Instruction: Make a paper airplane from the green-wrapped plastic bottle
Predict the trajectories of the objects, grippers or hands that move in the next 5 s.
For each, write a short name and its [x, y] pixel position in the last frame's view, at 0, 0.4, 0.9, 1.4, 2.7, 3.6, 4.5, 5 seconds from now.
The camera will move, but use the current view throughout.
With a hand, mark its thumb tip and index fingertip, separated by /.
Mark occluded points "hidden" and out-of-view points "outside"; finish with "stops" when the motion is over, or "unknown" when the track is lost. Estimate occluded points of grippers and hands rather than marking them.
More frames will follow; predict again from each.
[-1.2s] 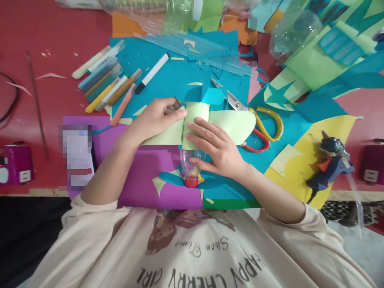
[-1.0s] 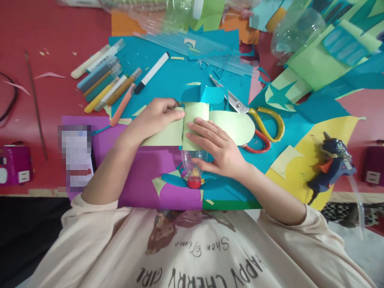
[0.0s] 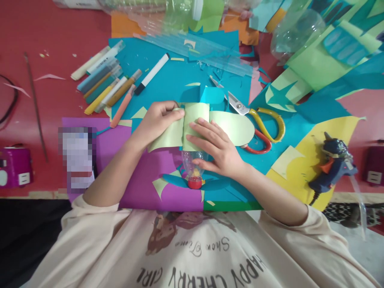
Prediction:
plastic bottle airplane with green wings: [196, 128] [200, 107] [205, 91] [204, 85] [193, 55] stops
blue paper sheet: hidden [176, 147] [176, 147] [181, 141] [149, 139] [218, 165] [213, 172] [214, 170]
left hand: [184, 111]/[174, 120] [157, 80]/[151, 81] [174, 126]/[171, 125] [183, 131]/[178, 128] [144, 119]/[137, 123] [172, 129]/[176, 126] [164, 173]/[174, 155] [196, 192]/[208, 175]
right hand: [192, 162]/[185, 141] [195, 154]/[187, 138] [208, 139]/[198, 128] [198, 156]/[192, 134] [203, 138]/[197, 114] [232, 129]/[224, 127] [247, 186]/[239, 181] [211, 148]/[205, 140]

